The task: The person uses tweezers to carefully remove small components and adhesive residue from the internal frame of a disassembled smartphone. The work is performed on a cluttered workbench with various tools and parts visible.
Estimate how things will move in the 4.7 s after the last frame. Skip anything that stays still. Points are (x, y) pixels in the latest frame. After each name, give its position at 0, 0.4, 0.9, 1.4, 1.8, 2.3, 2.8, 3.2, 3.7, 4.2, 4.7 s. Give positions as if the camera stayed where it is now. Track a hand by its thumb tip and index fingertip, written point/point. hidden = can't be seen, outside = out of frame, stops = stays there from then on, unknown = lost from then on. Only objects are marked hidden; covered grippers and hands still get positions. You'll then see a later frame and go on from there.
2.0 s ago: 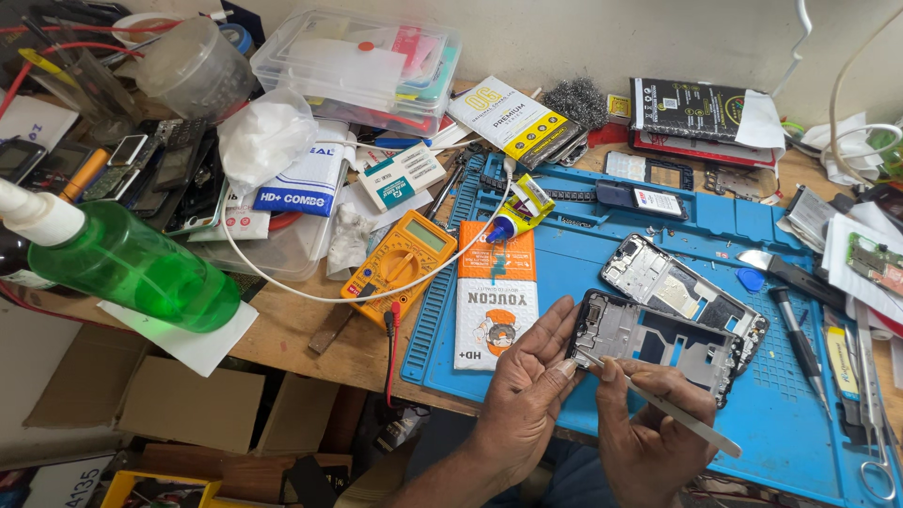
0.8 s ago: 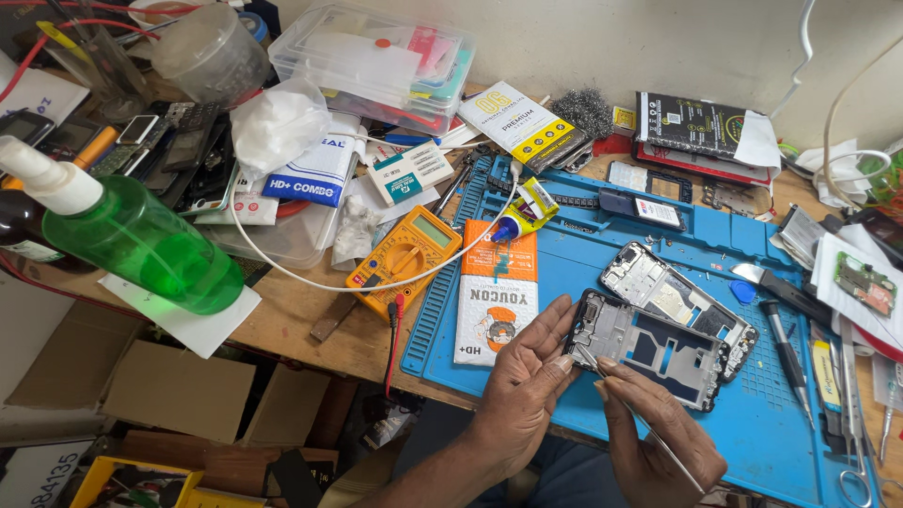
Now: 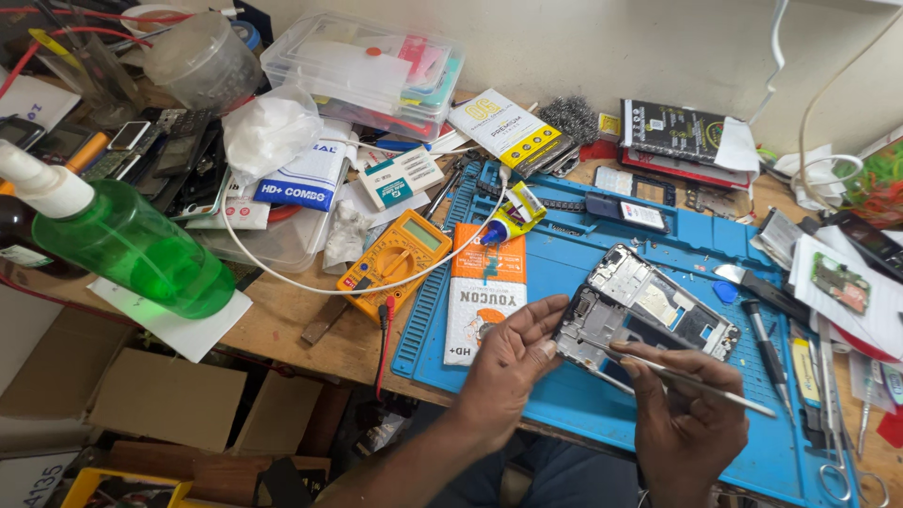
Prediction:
smartphone internal frame: (631, 353) (622, 352) (613, 357) (616, 357) (613, 359) (621, 357) stops
long metal tweezers: (680, 378) (652, 329) (635, 330) (623, 342) (633, 347) (628, 363) stops
right hand: (635, 363)/(667, 353) (610, 328)/(637, 314) (599, 332)/(623, 317) (585, 338)/(607, 326) (593, 342)/(615, 332) (590, 349)/(599, 341) (587, 351)/(597, 342) (583, 352)/(594, 342) (592, 348)/(602, 338) stops

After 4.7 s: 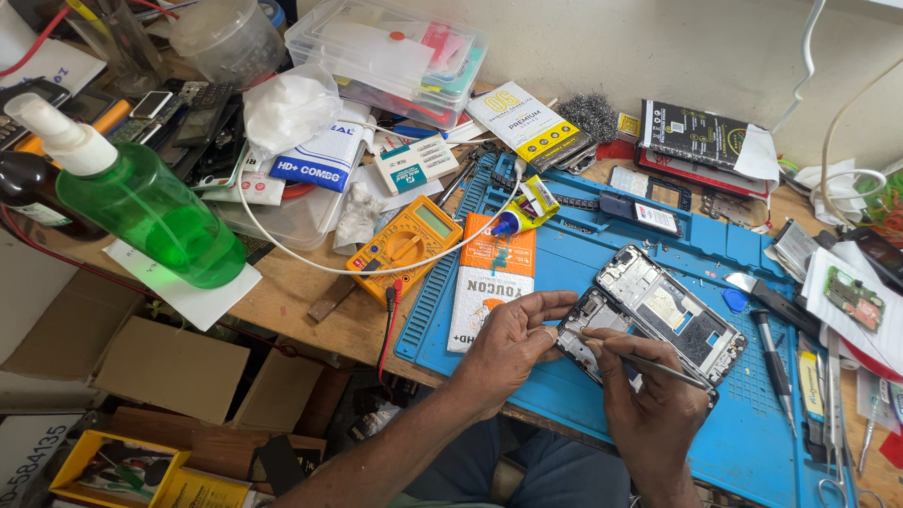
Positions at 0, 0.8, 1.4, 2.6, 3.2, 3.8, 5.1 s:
smartphone internal frame: (629, 361) (636, 373) (587, 403) stops
long metal tweezers: (638, 360) (808, 394) (701, 366) (655, 351) (654, 352) (654, 350) (667, 354)
left hand: (554, 333)/(575, 301) (564, 322)/(584, 288) (579, 310)/(594, 309) stops
right hand: (602, 348)/(610, 339) (745, 352)/(754, 354) (656, 353)/(657, 332) (621, 348)/(616, 327) (619, 350)/(612, 330) (620, 349)/(614, 329) (630, 348)/(628, 327)

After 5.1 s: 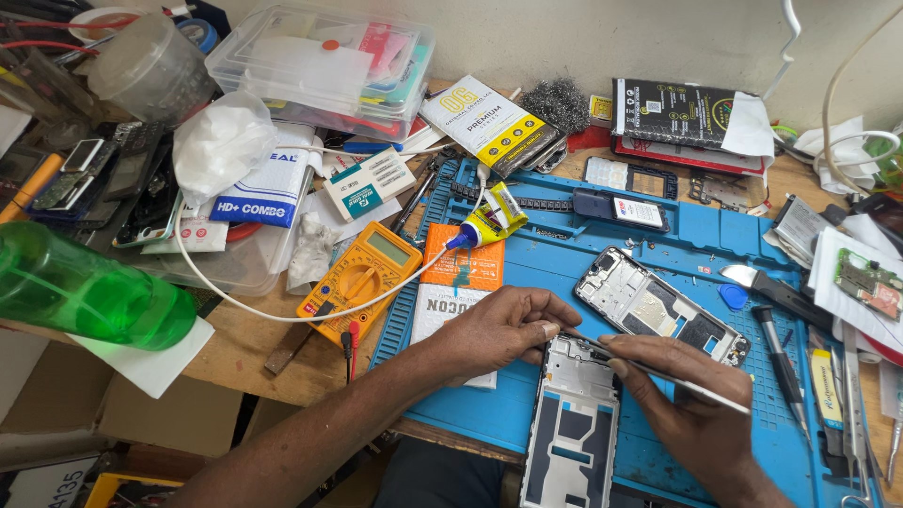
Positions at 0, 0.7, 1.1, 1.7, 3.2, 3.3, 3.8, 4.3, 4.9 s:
smartphone internal frame: (571, 429) (573, 430) (587, 416) (617, 364) (623, 379) (623, 379) (621, 378) (615, 399) (625, 380)
long metal tweezers: (660, 374) (660, 378) (713, 366) (653, 470) (608, 493) (608, 492) (619, 486) (764, 454) (709, 325)
left hand: (559, 329)/(576, 325) (559, 329)/(571, 326) (553, 319)/(567, 310) (538, 401)/(516, 315) (544, 428)/(542, 329) (544, 428)/(544, 331) (544, 426)/(543, 330) (529, 380)/(553, 303) (557, 296)/(575, 288)
right hand: (619, 368)/(615, 346) (614, 371)/(610, 351) (665, 354)/(665, 336) (600, 419)/(618, 406) (563, 440)/(579, 436) (561, 439)/(577, 434) (580, 434)/(601, 429) (698, 421)/(706, 395) (654, 325)/(648, 302)

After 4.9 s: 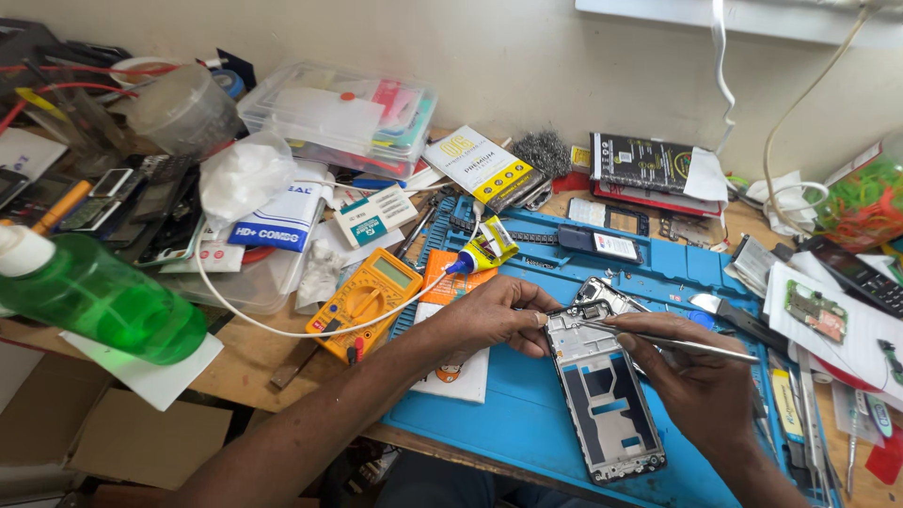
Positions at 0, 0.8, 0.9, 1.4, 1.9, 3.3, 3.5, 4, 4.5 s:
smartphone internal frame: (604, 397) (568, 388) (567, 386) (567, 384) (566, 384) stops
long metal tweezers: (670, 341) (639, 328) (639, 327) (637, 328) stops
right hand: (626, 343)/(620, 323) (606, 330)/(600, 310) (603, 330)/(597, 310) (604, 330)/(598, 311) (601, 330)/(594, 309) stops

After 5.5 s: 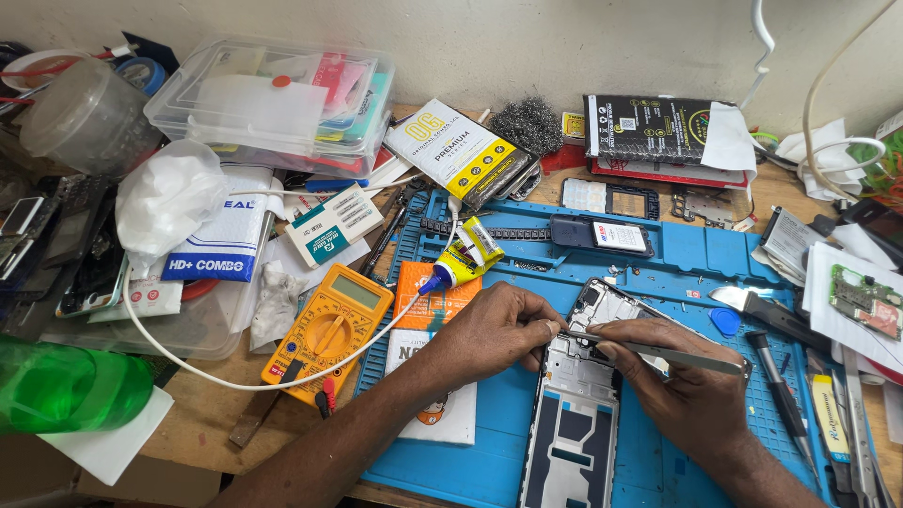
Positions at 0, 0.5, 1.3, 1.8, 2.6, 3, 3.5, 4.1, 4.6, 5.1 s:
smartphone internal frame: (573, 426) (564, 428) (526, 438) (526, 439) (526, 439) (527, 440) stops
long metal tweezers: (655, 350) (661, 350) (643, 374) (643, 375) (638, 372) (640, 372) (640, 372) (642, 371) (641, 372) (649, 368)
right hand: (612, 353)/(604, 335) (620, 350)/(612, 326) (597, 371)/(589, 353) (598, 372)/(589, 355) (595, 373)/(583, 354) (595, 372)/(586, 353) (595, 372)/(585, 353) (597, 369)/(589, 350) (597, 368)/(589, 350) (605, 366)/(598, 351)

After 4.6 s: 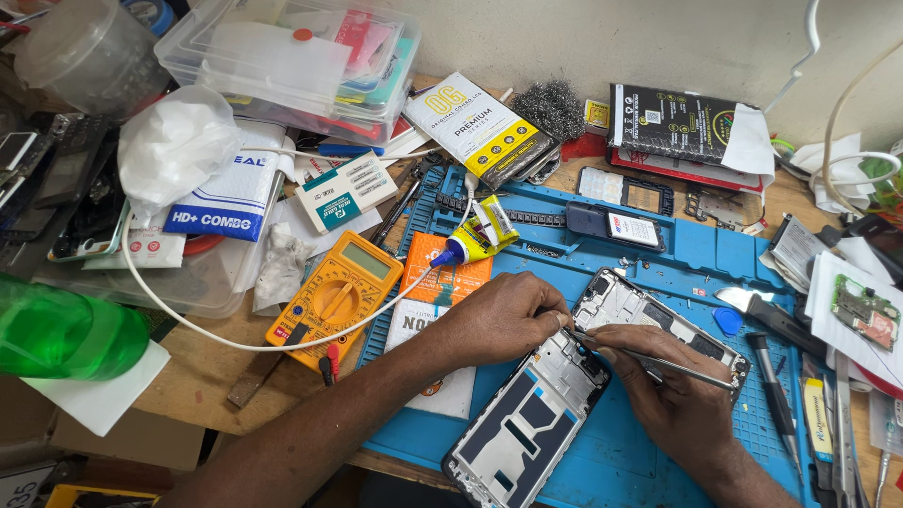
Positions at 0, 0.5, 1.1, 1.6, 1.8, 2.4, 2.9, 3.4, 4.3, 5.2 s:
smartphone internal frame: (528, 421) (532, 422) (532, 423) (535, 418) (539, 416) (589, 397) (655, 440) (648, 452) stops
long metal tweezers: (653, 361) (662, 358) (661, 361) (679, 365) (664, 363) (694, 323) (639, 329) (782, 494) outside outside
left hand: (564, 321)/(562, 325) (569, 325)/(561, 327) (569, 330)/(562, 329) (576, 320)/(570, 333) (572, 319)/(565, 332) (580, 295)/(588, 303) (560, 430)/(610, 337) (530, 448)/(587, 361) (511, 451)/(539, 434) (515, 455)/(544, 434)
right hand: (608, 355)/(603, 336) (616, 354)/(612, 338) (613, 356)/(609, 341) (627, 351)/(628, 334) (617, 355)/(615, 340) (650, 334)/(628, 312) (609, 356)/(609, 348) (878, 441)/(786, 454) (586, 480)/(588, 465) (581, 478)/(587, 459)

